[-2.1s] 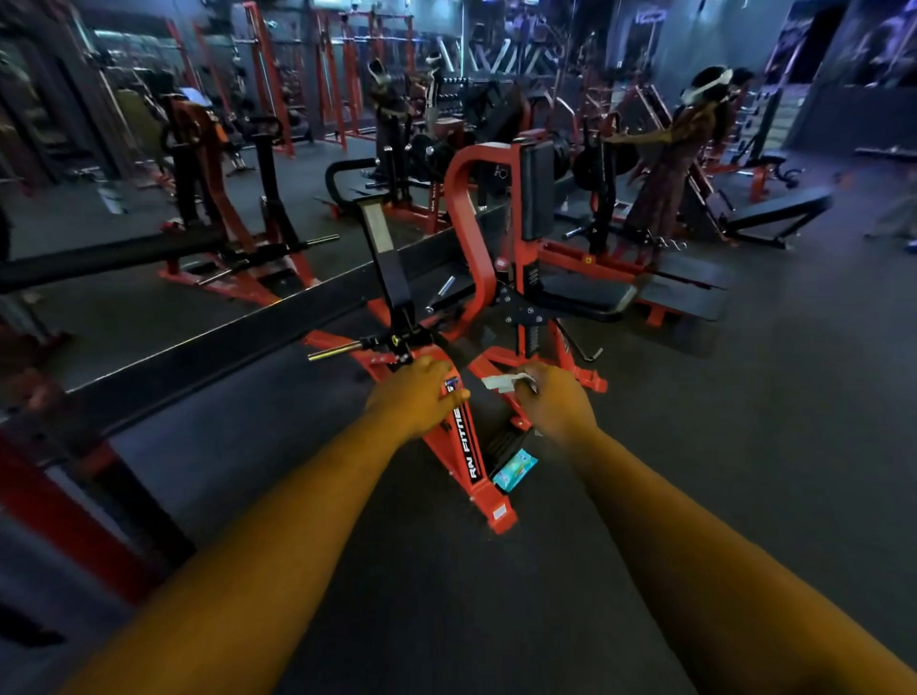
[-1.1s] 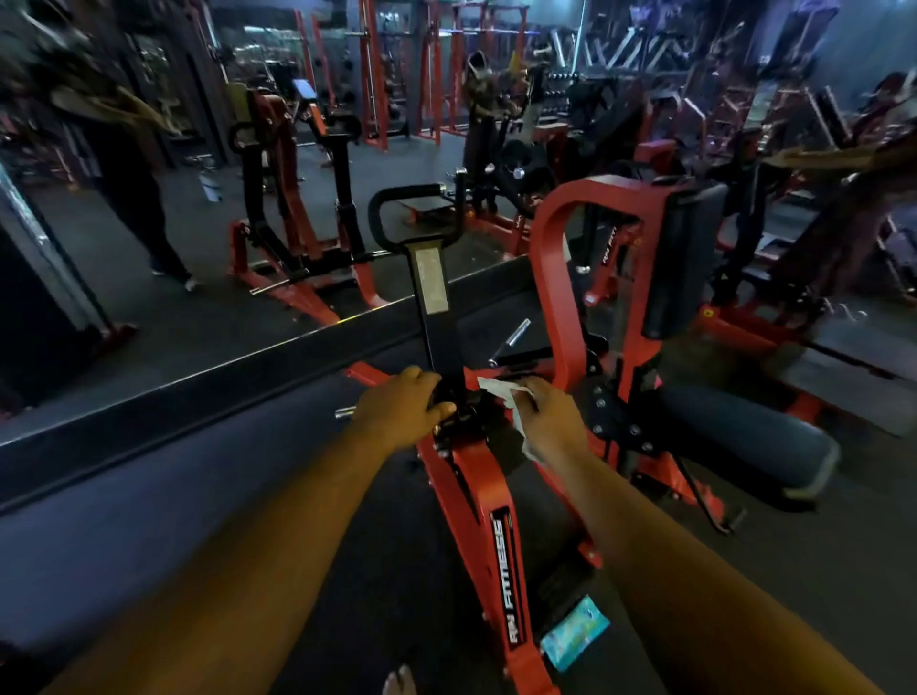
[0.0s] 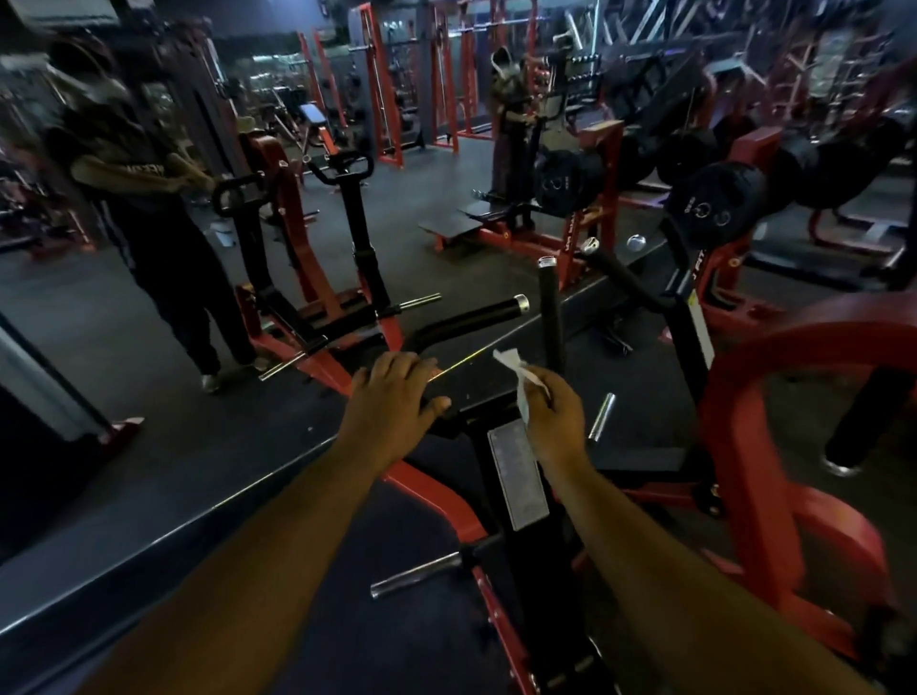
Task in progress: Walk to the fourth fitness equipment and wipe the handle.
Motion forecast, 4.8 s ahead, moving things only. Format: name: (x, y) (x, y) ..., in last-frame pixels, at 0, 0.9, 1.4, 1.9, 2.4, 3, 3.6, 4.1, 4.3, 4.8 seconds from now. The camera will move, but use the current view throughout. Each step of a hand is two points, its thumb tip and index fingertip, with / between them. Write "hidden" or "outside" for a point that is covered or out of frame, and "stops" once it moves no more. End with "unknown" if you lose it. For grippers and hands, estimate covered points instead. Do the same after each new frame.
white cleaning wipe: (520, 378) (475, 298) (477, 298) (477, 302) (472, 299) (424, 269) (415, 279) (421, 268) (416, 276) (436, 288)
left hand: (443, 400)/(428, 363) (433, 343)/(439, 319) (429, 340)/(438, 317) (431, 339)/(437, 314) (433, 339)/(440, 315) (419, 268)/(431, 267) (396, 260)/(406, 284) (389, 272)/(395, 257) (380, 269)/(370, 255) (410, 285)/(416, 276)
right hand: (530, 384)/(519, 370) (464, 323)/(471, 307) (470, 316)/(479, 320) (470, 306)/(475, 318) (466, 303)/(468, 311) (441, 233)/(424, 252) (432, 265)/(429, 265) (447, 264)/(445, 256) (467, 272)/(447, 262) (490, 279)/(464, 279)

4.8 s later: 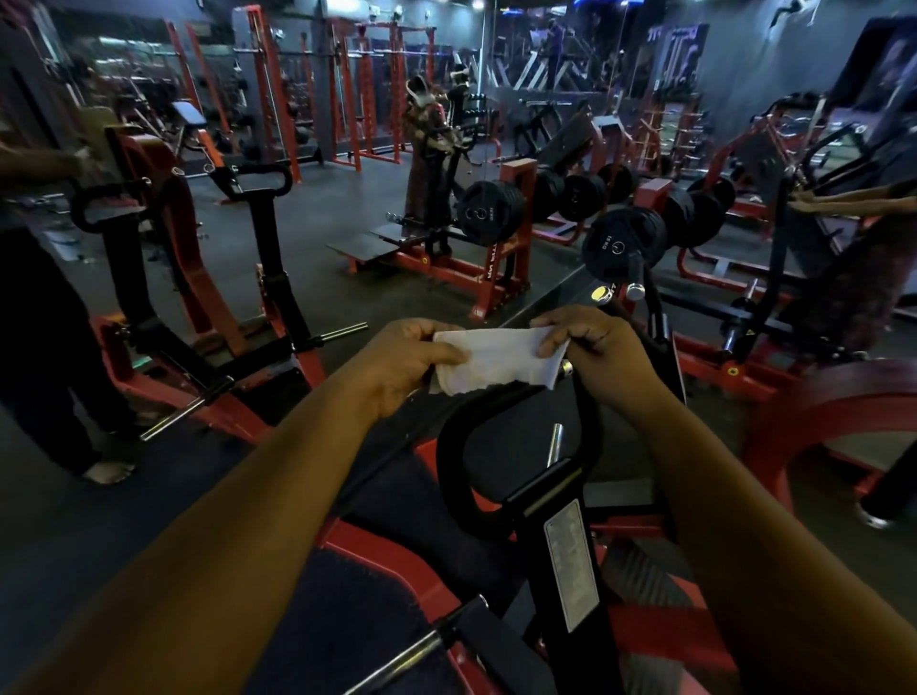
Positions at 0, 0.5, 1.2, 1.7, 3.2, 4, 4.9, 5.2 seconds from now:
white cleaning wipe: (497, 360) (494, 386) (509, 358) (527, 391) (568, 360) (470, 395) (469, 512) hidden
left hand: (463, 356)/(467, 344) (493, 342)/(512, 334) (492, 356)/(504, 342) (516, 379)/(524, 363) (468, 449)/(459, 405) (457, 490)/(443, 431) (487, 419)/(486, 370) (488, 419)/(493, 380)
right hand: (563, 348)/(543, 351) (516, 361)/(515, 320) (532, 355)/(522, 339) (569, 340)/(541, 340) (566, 393)/(551, 346) (469, 427)/(456, 399) (450, 523)/(477, 485) (431, 532)/(472, 497)

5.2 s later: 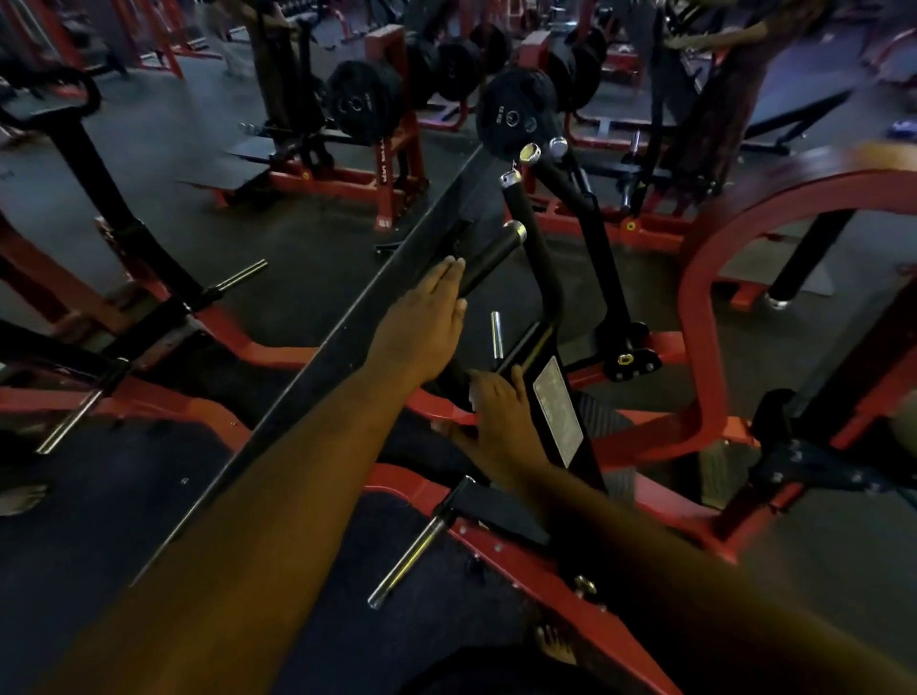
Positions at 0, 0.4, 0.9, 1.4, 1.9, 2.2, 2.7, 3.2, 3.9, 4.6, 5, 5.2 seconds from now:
white cleaning wipe: hidden hidden hidden (504, 357) (543, 298) (555, 273) (566, 251) (539, 254) (534, 221) (539, 217) (568, 241) (508, 187)
left hand: (463, 298)/(456, 258) (461, 297)/(455, 258) (460, 297)/(456, 259) (459, 296)/(456, 259) (498, 264)/(463, 242) (496, 262)/(465, 268) (511, 250)/(466, 246) stops
right hand: (435, 422)/(461, 381) (435, 413)/(455, 379) (447, 423)/(461, 380) (524, 359)/(506, 352) (557, 322)/(536, 311) (573, 295)/(548, 274) (578, 278)/(564, 244) (557, 292)/(533, 272) (557, 251)/(522, 246) (547, 236)/(535, 210) (580, 259)/(567, 230) (535, 217)/(500, 200)

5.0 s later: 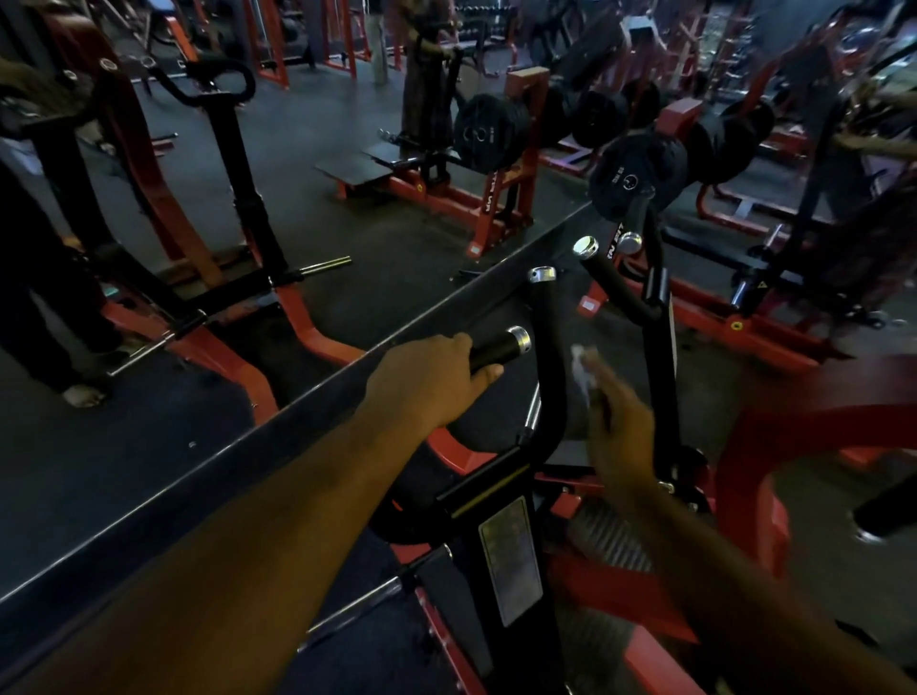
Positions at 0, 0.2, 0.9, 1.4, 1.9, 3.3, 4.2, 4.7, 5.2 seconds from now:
white cleaning wipe: (582, 368) (536, 281) (585, 308) (563, 306) hidden hidden hidden hidden hidden
right hand: (590, 393)/(583, 356) (558, 323)/(523, 294) (588, 301)/(574, 293) (573, 276)/(524, 325) (591, 320)/(529, 375) (616, 357)/(539, 392) (587, 333)/(522, 365) (567, 338)/(530, 367) (574, 325)/(528, 370)

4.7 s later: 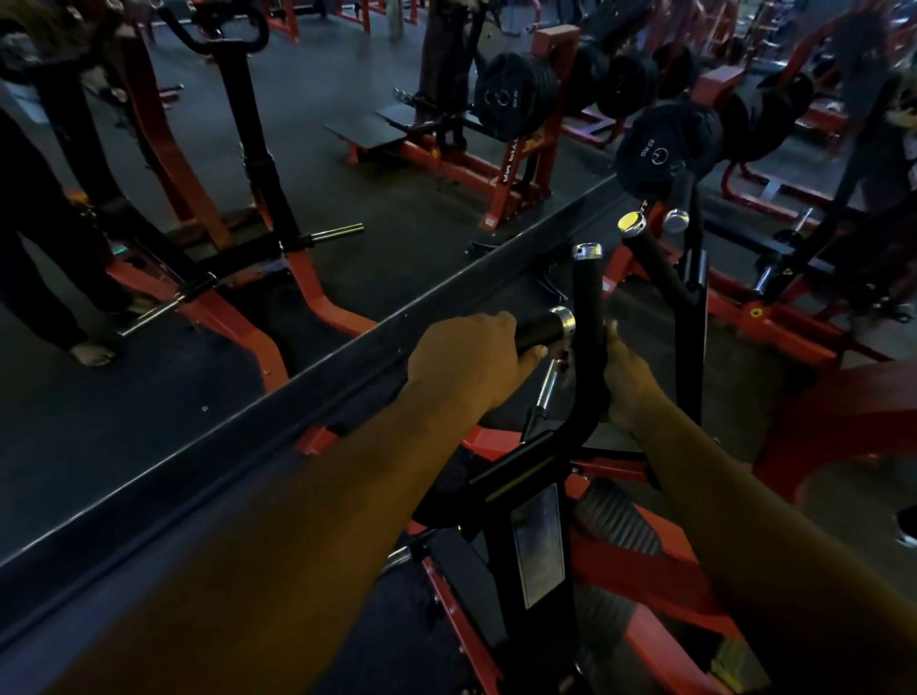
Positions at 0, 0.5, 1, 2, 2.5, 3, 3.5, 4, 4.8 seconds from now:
right hand: (609, 322)/(567, 350) (621, 309)/(567, 354) (606, 279)/(563, 327) (571, 311)/(598, 290) (618, 371)/(555, 395) (617, 351)/(547, 385) (629, 234)/(557, 279) (638, 281)/(554, 321) (596, 404)/(566, 436)

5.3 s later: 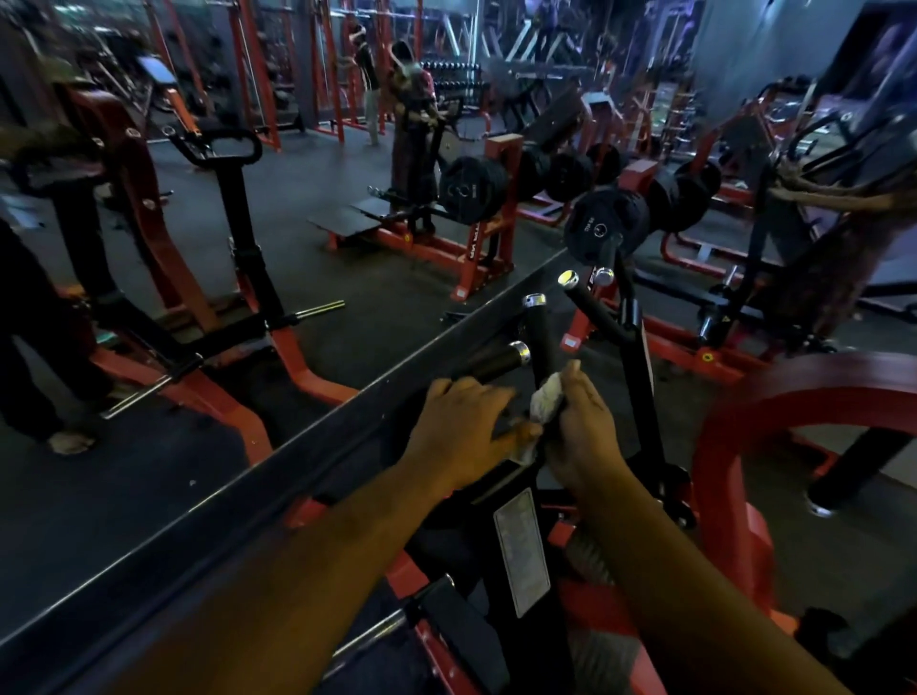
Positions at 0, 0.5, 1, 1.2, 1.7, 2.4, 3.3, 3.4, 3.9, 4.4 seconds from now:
white cleaning wipe: (542, 410) (506, 409) (458, 415) (427, 398) (322, 379) (339, 378) (397, 349) (400, 349) (385, 396) (415, 421)
left hand: (535, 423)/(513, 395) (489, 400)/(488, 410) (435, 419)/(449, 385) (414, 387)/(423, 385) (308, 349)/(323, 339) (293, 361)/(254, 280) (324, 330)/(341, 336) (319, 325)/(337, 339) (389, 343)/(391, 342) (405, 401)/(413, 387)
right hand: (571, 365)/(551, 392) (522, 394)/(512, 398) (473, 345)/(466, 355) (400, 342)/(414, 348) (371, 358)/(341, 406) (406, 355)/(397, 332) (471, 304)/(450, 310) (464, 309)/(454, 317) (397, 394)/(391, 366) (432, 389)/(419, 374)

